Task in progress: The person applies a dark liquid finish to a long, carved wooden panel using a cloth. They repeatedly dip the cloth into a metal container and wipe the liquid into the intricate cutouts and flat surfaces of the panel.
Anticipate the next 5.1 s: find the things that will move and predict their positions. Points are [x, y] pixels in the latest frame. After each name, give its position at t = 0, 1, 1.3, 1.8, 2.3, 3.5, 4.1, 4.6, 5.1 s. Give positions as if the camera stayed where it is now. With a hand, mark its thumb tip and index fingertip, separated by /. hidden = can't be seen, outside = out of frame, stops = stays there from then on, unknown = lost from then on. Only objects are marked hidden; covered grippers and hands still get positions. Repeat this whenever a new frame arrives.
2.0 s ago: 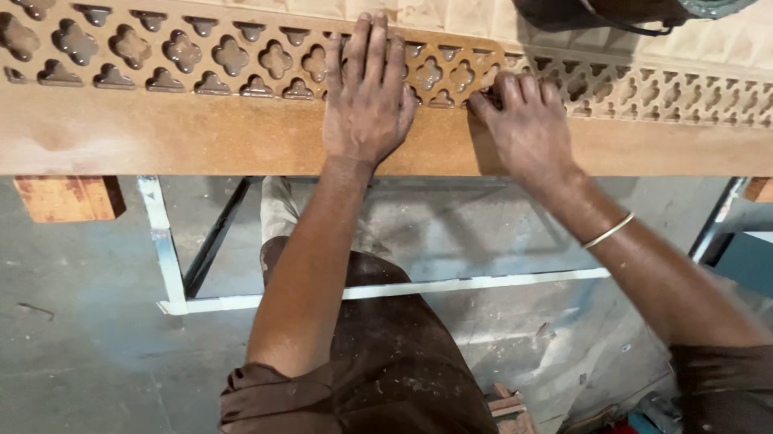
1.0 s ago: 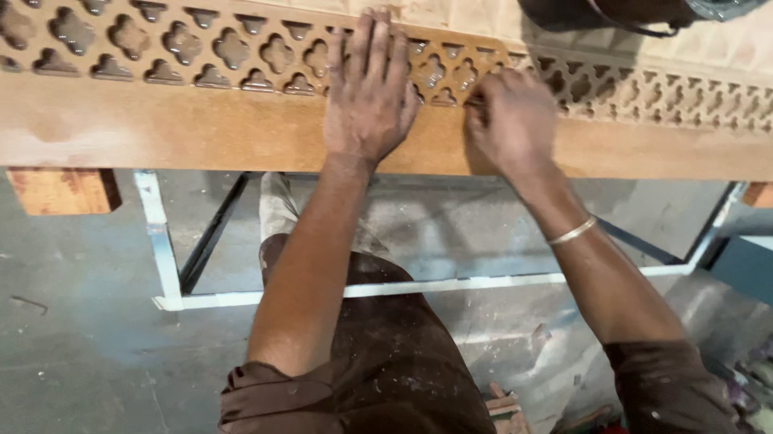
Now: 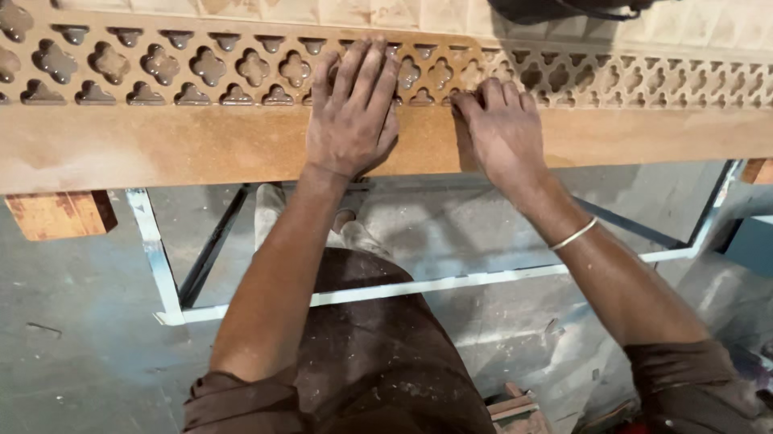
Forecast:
dark brown stained cloth: [461, 104] [483, 117] [475, 112] [488, 117] [503, 109] [489, 114] [289, 112] [391, 73] outside
left hand: [393, 104]/[391, 57] [443, 110]/[440, 61] [445, 106]/[441, 56] [447, 104]/[439, 51] [450, 100]/[442, 52] [447, 100]/[437, 54] [216, 104]/[183, 57] outside outside
right hand: [467, 115]/[461, 95] [493, 104]/[498, 103] [483, 118]/[489, 106] [485, 125]/[488, 104] [513, 129]/[495, 109] [506, 122]/[496, 95] [304, 148]/[276, 110] [397, 100]/[390, 58] outside

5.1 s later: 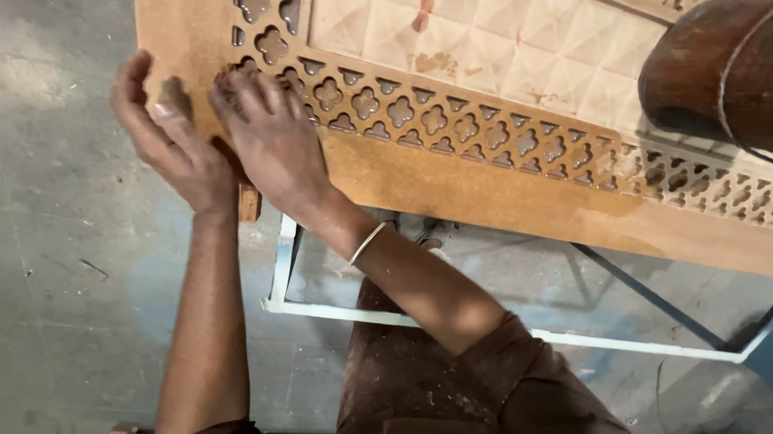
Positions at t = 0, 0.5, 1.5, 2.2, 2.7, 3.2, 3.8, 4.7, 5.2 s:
dark brown stained cloth: [232, 89] [462, 171] [229, 100] [339, 139] [286, 90] [273, 97] [294, 90] [272, 19] [287, 10]
left hand: [170, 102]/[143, 61] [162, 76]/[123, 43] [125, 98]/[114, 53] [199, 107]/[179, 62] outside outside outside stops
right hand: [259, 134]/[226, 90] [469, 189]/[455, 145] [270, 117]/[216, 94] [349, 131]/[332, 93] [278, 113]/[286, 85] [277, 113]/[273, 84] [300, 110]/[288, 74] [289, 44]/[265, 4] [306, 37]/[278, 8]

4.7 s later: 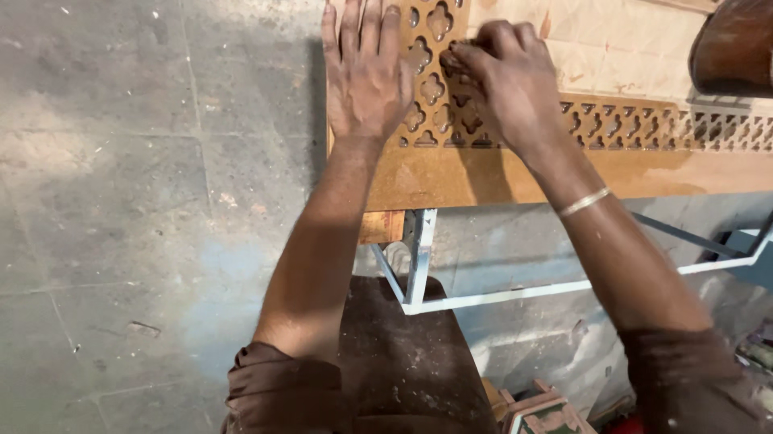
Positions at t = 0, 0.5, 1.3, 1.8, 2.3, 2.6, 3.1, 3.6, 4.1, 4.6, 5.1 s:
dark brown stained cloth: [459, 66] [454, 54] [447, 57] [449, 70] [432, 21] [414, 28] [415, 30] [441, 19] [411, 58] [433, 107] [416, 116]
left hand: [397, 57]/[386, 2] [399, 57]/[384, 1] [394, 52]/outside [384, 55]/outside [369, 49]/outside [381, 63]/[367, 9] [385, 69]/[371, 17] [377, 68]/[366, 16] [362, 51]/outside [363, 52]/outside [369, 53]/[355, 2]
right hand: [474, 85]/[456, 55] [471, 75]/[445, 54] [447, 74]/[441, 51] [459, 78]/[437, 53] [451, 46]/[430, 10] [444, 59]/[406, 17] [444, 61]/[410, 25] [452, 30]/outside [436, 55]/[425, 8] [459, 119]/[438, 75] [407, 123]/[412, 96]

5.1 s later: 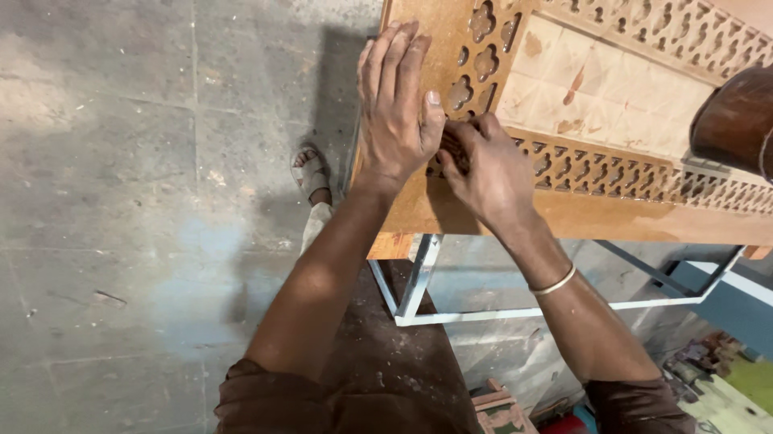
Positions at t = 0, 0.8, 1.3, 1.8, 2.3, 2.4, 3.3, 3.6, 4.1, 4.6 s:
dark brown stained cloth: [454, 145] [458, 121] [480, 118] [496, 105] [447, 164] [468, 173] [473, 14] [445, 176] [468, 148] [498, 77]
left hand: [428, 86]/[420, 32] [430, 85]/[423, 36] [426, 88]/[420, 34] [426, 87]/[420, 34] [425, 87]/[422, 35] [421, 84]/[420, 34] [408, 98]/[409, 40] [420, 95]/[423, 42] [448, 86]/[445, 39] [435, 88]/[437, 42]
right hand: [445, 151]/[453, 125] [450, 137]/[463, 112] [486, 123]/[491, 91] [499, 129]/[537, 69] [464, 178]/[477, 126] [474, 183]/[493, 135] [517, 31]/outside [457, 199]/[424, 180] [505, 163]/[461, 134] [511, 116]/[483, 85]

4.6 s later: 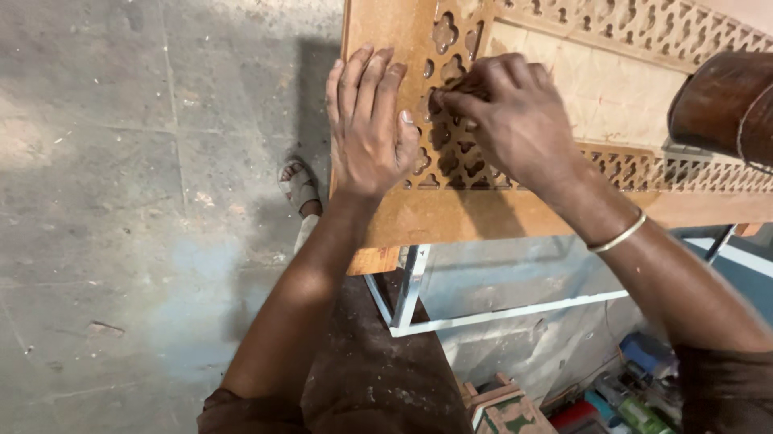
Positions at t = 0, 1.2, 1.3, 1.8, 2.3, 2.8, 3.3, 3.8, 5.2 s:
dark brown stained cloth: [461, 92] [531, 137] [512, 172] [484, 165] [480, 156] [495, 156] [503, 160] [480, 192] [462, 192]
left hand: [398, 109]/[396, 64] [418, 114]/[412, 67] [418, 112]/[412, 65] [421, 117]/[418, 75] [440, 133]/[441, 93] [434, 131]/[436, 89] [433, 132]/[439, 94] [433, 127]/[436, 88] [436, 125]/[437, 88]
right hand: [478, 128]/[447, 100] [541, 103]/[518, 117] [513, 168]/[513, 155] [480, 177]/[479, 152] [474, 154]/[480, 140] [491, 161]/[498, 135] [504, 163]/[509, 147] [478, 195]/[477, 183] [462, 193]/[469, 184]

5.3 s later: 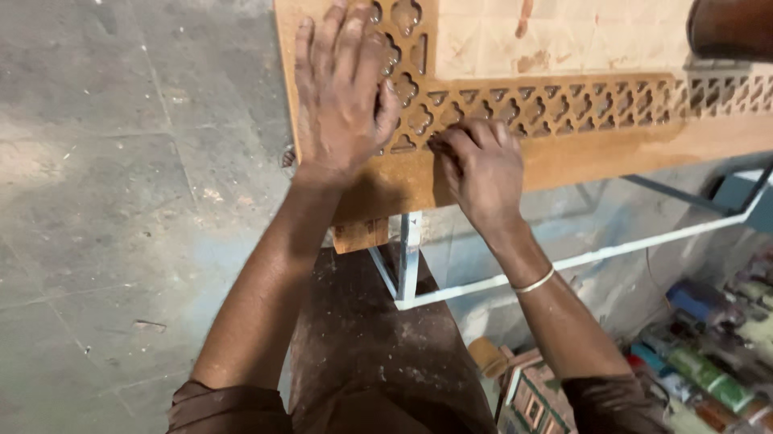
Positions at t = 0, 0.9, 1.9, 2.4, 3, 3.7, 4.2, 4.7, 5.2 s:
dark brown stained cloth: [444, 148] [465, 118] [487, 133] [474, 130] [498, 150] [477, 147] [465, 153] [521, 133] [509, 121]
left hand: [379, 84]/[372, 42] [372, 82]/[365, 29] [375, 92]/[374, 41] [375, 91]/[374, 43] [409, 131]/[419, 92] [435, 158]/[447, 114] [433, 160]/[442, 112] [432, 159]/[443, 110] [436, 163]/[449, 120]
right hand: [435, 154]/[437, 140] [471, 131]/[484, 100] [486, 146]/[499, 106] [488, 142]/[492, 115] [513, 161]/[504, 136] [489, 148]/[487, 134] [475, 158]/[477, 139] [527, 125]/[531, 100] [498, 136]/[500, 110]

